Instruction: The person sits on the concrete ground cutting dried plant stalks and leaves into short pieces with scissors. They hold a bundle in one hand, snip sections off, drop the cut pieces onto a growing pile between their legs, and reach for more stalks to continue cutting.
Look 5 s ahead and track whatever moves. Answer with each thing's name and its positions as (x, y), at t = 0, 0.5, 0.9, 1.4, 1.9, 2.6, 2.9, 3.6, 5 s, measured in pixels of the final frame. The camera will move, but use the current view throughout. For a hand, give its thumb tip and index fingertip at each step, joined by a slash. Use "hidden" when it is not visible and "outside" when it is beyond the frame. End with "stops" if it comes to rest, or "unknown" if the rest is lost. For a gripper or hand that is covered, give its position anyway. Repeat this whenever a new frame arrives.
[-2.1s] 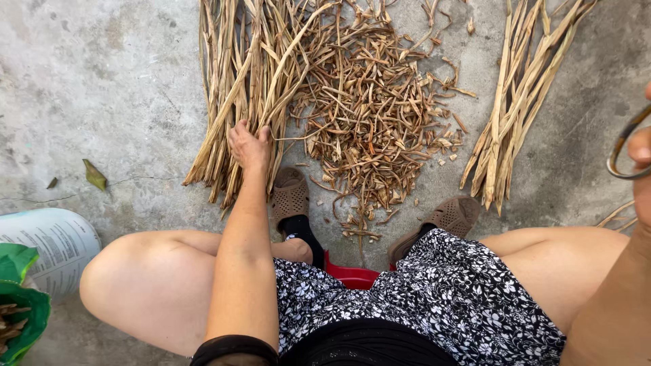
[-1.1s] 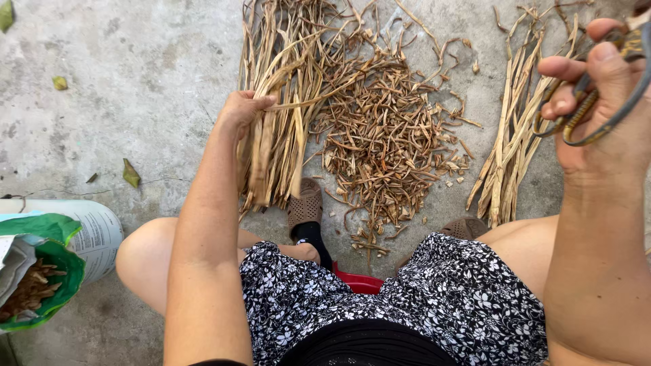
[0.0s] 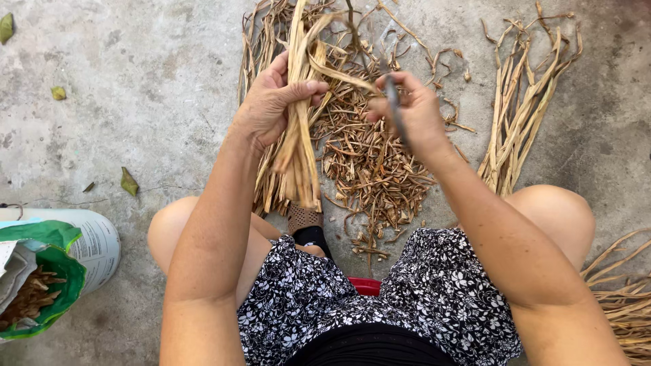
metal scissors: (393, 102) (521, 50) (494, 65) (481, 71) (387, 118) (485, 78) (469, 87) (479, 82) (465, 91)
bundle of dried stalks: (299, 107) (272, 105) (359, 104) (340, 105) (344, 101) (371, 114) (372, 127) (379, 135) (364, 128)
left hand: (312, 83)/(309, 59) (277, 62)/(278, 64) (382, 113)/(394, 98) (341, 63)/(347, 56) (336, 69)/(341, 74) (385, 128)/(392, 113) (390, 131)/(406, 134) (397, 147)/(406, 142) (384, 131)/(392, 124)
right hand: (374, 102)/(378, 88) (504, 35)/(503, 29) (483, 51)/(477, 39) (444, 60)/(461, 46) (365, 139)/(376, 120) (469, 75)/(458, 80) (429, 105)/(458, 82) (438, 103)/(464, 78) (422, 115)/(441, 77)

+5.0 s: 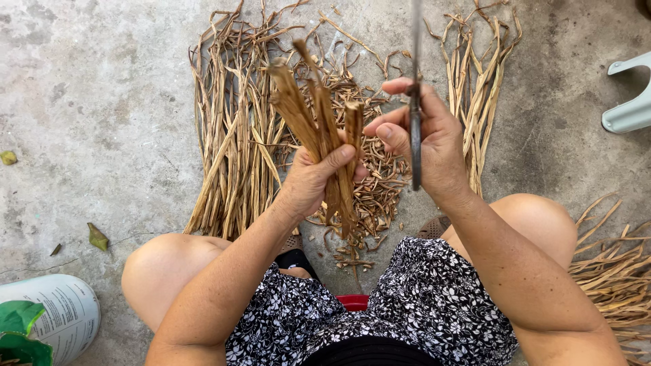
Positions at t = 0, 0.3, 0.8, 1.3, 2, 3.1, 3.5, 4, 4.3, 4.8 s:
metal scissors: (415, 102) (369, 123) (365, 127) (370, 134) (424, 90) (422, 94) (386, 116) (414, 103) (378, 127) (371, 137)
bundle of dried stalks: (328, 147) (313, 136) (320, 138) (318, 138) (362, 158) (356, 157) (357, 157) (351, 157) (334, 143) (333, 142)
left hand: (346, 150)/(353, 141) (330, 132)/(333, 125) (337, 137)/(340, 130) (340, 138)/(345, 132) (379, 171)/(392, 155) (369, 159)/(385, 144) (376, 165)/(380, 150) (366, 161)/(373, 155) (347, 146)/(353, 137) (348, 145)/(353, 134)
right hand: (378, 130)/(389, 91) (345, 166)/(368, 104) (339, 164)/(369, 114) (348, 159)/(365, 138) (389, 113)/(412, 78) (392, 117)/(412, 88) (364, 142)/(380, 108) (378, 133)/(397, 99) (352, 161)/(375, 115) (349, 161)/(363, 131)

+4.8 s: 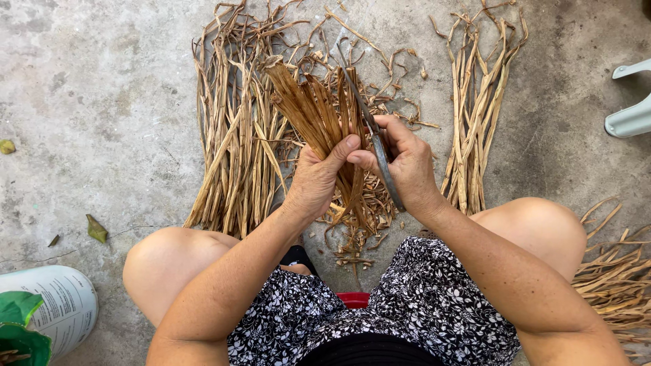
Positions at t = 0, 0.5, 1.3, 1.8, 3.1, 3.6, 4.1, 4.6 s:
metal scissors: (373, 132) (389, 114) (409, 114) (420, 101) (413, 103) (436, 91) (418, 116) (374, 127)
bundle of dried stalks: (334, 137) (341, 143) (352, 152) (354, 154) (366, 157) (347, 153) (337, 142) (332, 140)
left hand: (349, 141)/(354, 130) (363, 147)/(372, 146) (361, 149)/(381, 143) (364, 151)/(384, 136) (379, 161)/(385, 144) (357, 146)/(368, 150) (346, 135)/(351, 124) (342, 133)/(345, 125)
right hand: (350, 157)/(365, 126) (370, 139)/(375, 121) (376, 132)/(396, 104) (384, 122)/(410, 91) (379, 127)/(399, 97) (408, 120)/(405, 90) (382, 123)/(401, 86) (349, 157)/(370, 112)

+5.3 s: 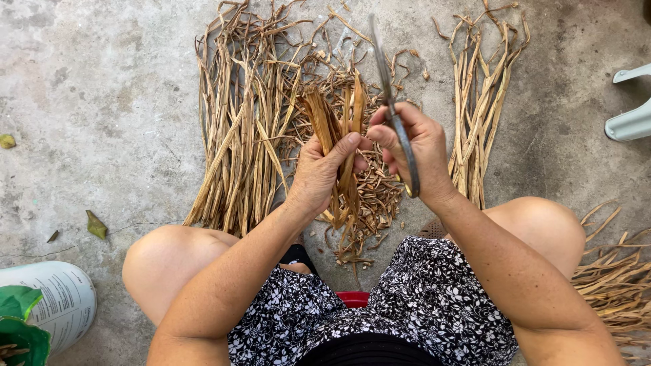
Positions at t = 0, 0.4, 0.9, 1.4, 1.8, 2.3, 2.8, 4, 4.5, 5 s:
metal scissors: (393, 114) (396, 112) (421, 95) (376, 121) (371, 123) (399, 104) (400, 124) (429, 149) (385, 295) (467, 210)
bundle of dried stalks: (340, 142) (354, 141) (346, 144) (333, 136) (336, 136) (337, 137) (345, 152) (401, 182) (308, 205) (266, 230)
left hand: (351, 136)/(356, 131) (373, 149)/(368, 132) (366, 149)/(362, 131) (346, 130)/(345, 121) (347, 131)/(348, 124) (349, 134)/(353, 125) (367, 160)/(369, 152) (325, 135)/(346, 129) (270, 141)/(284, 126) (241, 176)/(264, 169)
right hand: (369, 130)/(373, 123) (357, 143)/(379, 109) (376, 127)/(396, 96) (348, 154)/(373, 107) (345, 154)/(367, 121) (371, 126)/(380, 105) (389, 153)/(394, 107) (394, 200)/(400, 164) (383, 301)/(365, 275) (441, 235)/(442, 202)

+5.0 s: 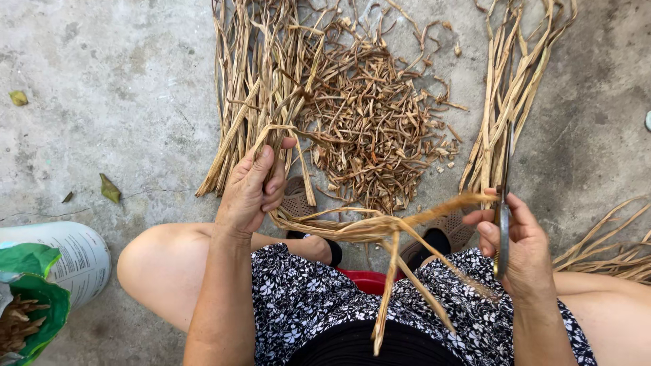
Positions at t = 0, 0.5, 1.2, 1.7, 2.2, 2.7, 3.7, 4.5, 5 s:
metal scissors: (503, 203) (380, 212) (424, 192) (388, 223) (392, 220) (400, 220) (390, 221) (403, 197) (405, 195)
bundle of dried stalks: (290, 208) (294, 203) (288, 204) (306, 212) (304, 206) (309, 211) (318, 218) (321, 214) (324, 217)
left hand: (268, 149)/(292, 143) (292, 178)/(313, 171) (283, 183)/(299, 176) (314, 204)/(325, 194) (314, 196)/(325, 191) (323, 196)/(330, 180) (332, 209)/(344, 184) (330, 207)/(340, 190) (333, 212)/(343, 195)
right hand: (472, 227)/(476, 192) (373, 237)/(359, 198) (410, 212)/(398, 196) (376, 247)/(369, 211) (380, 242)/(379, 220) (387, 250)/(402, 210) (380, 248)/(395, 212) (406, 212)/(386, 204) (406, 205)/(388, 197)

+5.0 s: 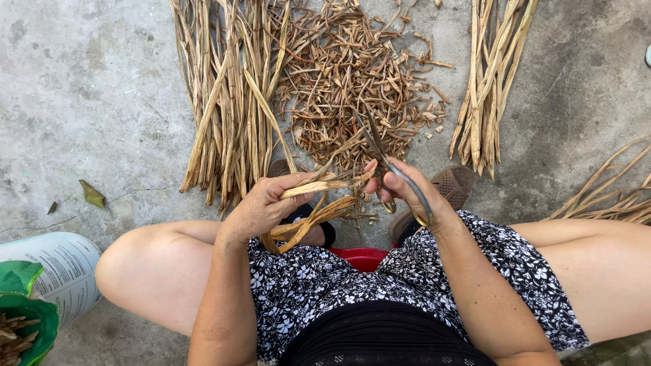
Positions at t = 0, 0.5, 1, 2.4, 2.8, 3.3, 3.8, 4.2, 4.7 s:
metal scissors: (387, 168) (394, 163) (473, 178) outside outside outside (607, 164) (562, 62) (529, 24)
bundle of dried stalks: (297, 201) (312, 168) (496, 121) (531, 40) (492, 72) (488, 80) stops
left hand: (312, 193)/(322, 175) (315, 150)/(327, 152) (432, 233)/(439, 179) outside/(531, 13) (472, 124)/(463, 118) (436, 150)/(432, 135) (252, 138)/(236, 129) (227, 143)/(197, 135) (229, 139)/(218, 139)
right hand: (387, 178)/(371, 172) (362, 198)/(371, 159) (430, 169)/(446, 136) outside outside outside (614, 122)/(601, 116) (539, 47)/(538, 37) (505, 41)/(505, 25)

